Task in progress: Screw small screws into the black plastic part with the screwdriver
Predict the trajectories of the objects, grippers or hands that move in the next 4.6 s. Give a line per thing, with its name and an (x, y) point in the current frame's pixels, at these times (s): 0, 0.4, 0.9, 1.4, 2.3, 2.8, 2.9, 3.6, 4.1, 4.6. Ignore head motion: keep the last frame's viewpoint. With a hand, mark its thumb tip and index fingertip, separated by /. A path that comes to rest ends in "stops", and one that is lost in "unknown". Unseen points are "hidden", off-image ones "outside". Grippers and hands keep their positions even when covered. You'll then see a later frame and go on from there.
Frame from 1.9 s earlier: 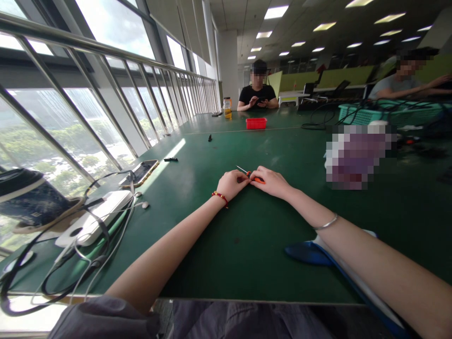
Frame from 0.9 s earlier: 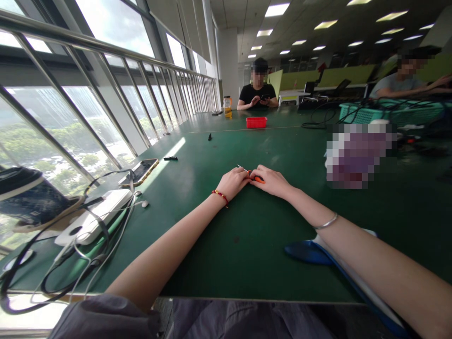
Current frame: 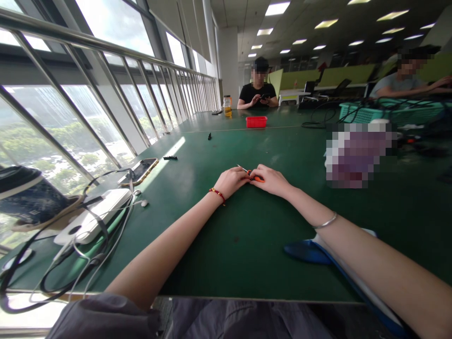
orange and black screwdriver: (252, 174) (252, 174) (252, 174) (252, 174) (258, 166) (264, 143) (262, 143) (260, 153) stops
right hand: (251, 182)/(251, 180) (251, 182)/(251, 180) (252, 182)/(252, 181) (252, 182)/(252, 181) (255, 172)/(253, 166) (261, 131)/(268, 136) (261, 130)/(267, 133) (256, 140)/(263, 143) (256, 140)/(263, 142) (258, 139)/(257, 140)

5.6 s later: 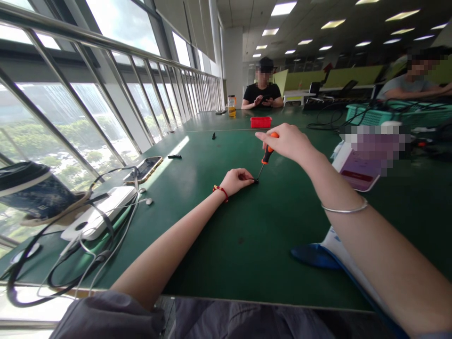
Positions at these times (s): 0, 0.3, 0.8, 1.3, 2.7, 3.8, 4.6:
orange and black screwdriver: (267, 155) (268, 156) (270, 156) (267, 155) (266, 154) (265, 150) (268, 170)
left hand: (255, 182)/(252, 182) (255, 182)/(253, 181) (255, 182)/(253, 181) (255, 182)/(253, 182) (255, 182)/(252, 181) (250, 172)/(247, 171) (251, 187)/(251, 186)
right hand: (260, 138)/(265, 147) (259, 139)/(266, 146) (263, 138)/(269, 144) (261, 143)/(266, 143) (262, 144)/(266, 142) (271, 150)/(267, 147) (272, 177)/(272, 173)

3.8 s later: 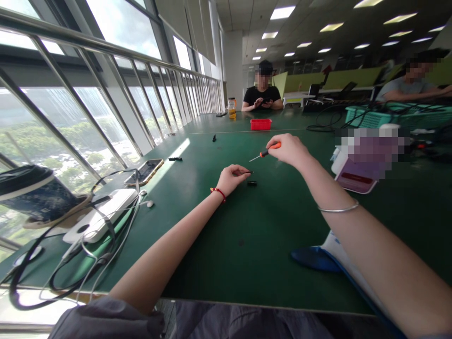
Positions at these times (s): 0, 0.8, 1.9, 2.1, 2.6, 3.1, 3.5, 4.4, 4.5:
orange and black screwdriver: (266, 153) (268, 173) (260, 174) (260, 173) (272, 167) (270, 168) stops
small black plastic part: (252, 184) (253, 185) (252, 183) (253, 183) (247, 183) (232, 177) (227, 176) (175, 175) (175, 175)
left hand: (250, 174)/(248, 173) (252, 189)/(252, 188) (253, 185)/(253, 184) (255, 185)/(254, 184) (247, 184)/(248, 184) (234, 178)/(233, 177) (227, 178)/(227, 178) (175, 171)/(172, 171) (174, 171)/(170, 170)
right hand: (271, 152)/(267, 150) (272, 180)/(272, 175) (255, 182)/(260, 182) (257, 179)/(260, 179) (270, 172)/(270, 174) (269, 174)/(269, 177) stops

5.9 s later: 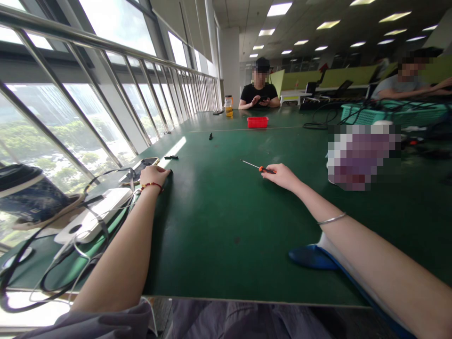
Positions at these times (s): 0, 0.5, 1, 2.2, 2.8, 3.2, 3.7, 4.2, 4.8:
orange and black screwdriver: (263, 169) (262, 170) (262, 170) (263, 150) (259, 155) (259, 156) (261, 156) (266, 156) (265, 156)
small black plastic part: (170, 172) (170, 173) (173, 173) (249, 181) (249, 181) (248, 181) (248, 182) (252, 182) (252, 182)
left hand: (171, 172)/(165, 172) (171, 172)/(166, 173) (172, 172)/(169, 172) (248, 179)/(249, 181) (247, 179)/(249, 181) (246, 185)/(249, 181) (246, 183)/(245, 182) (249, 184)/(248, 183) (249, 185)/(248, 183)
right hand: (262, 175)/(263, 178) (262, 176)/(263, 178) (262, 176)/(263, 177) (260, 133)/(269, 137) (256, 142)/(266, 144) (254, 138)/(263, 149) (255, 136)/(263, 146) (258, 144)/(264, 142) (257, 138)/(264, 144)

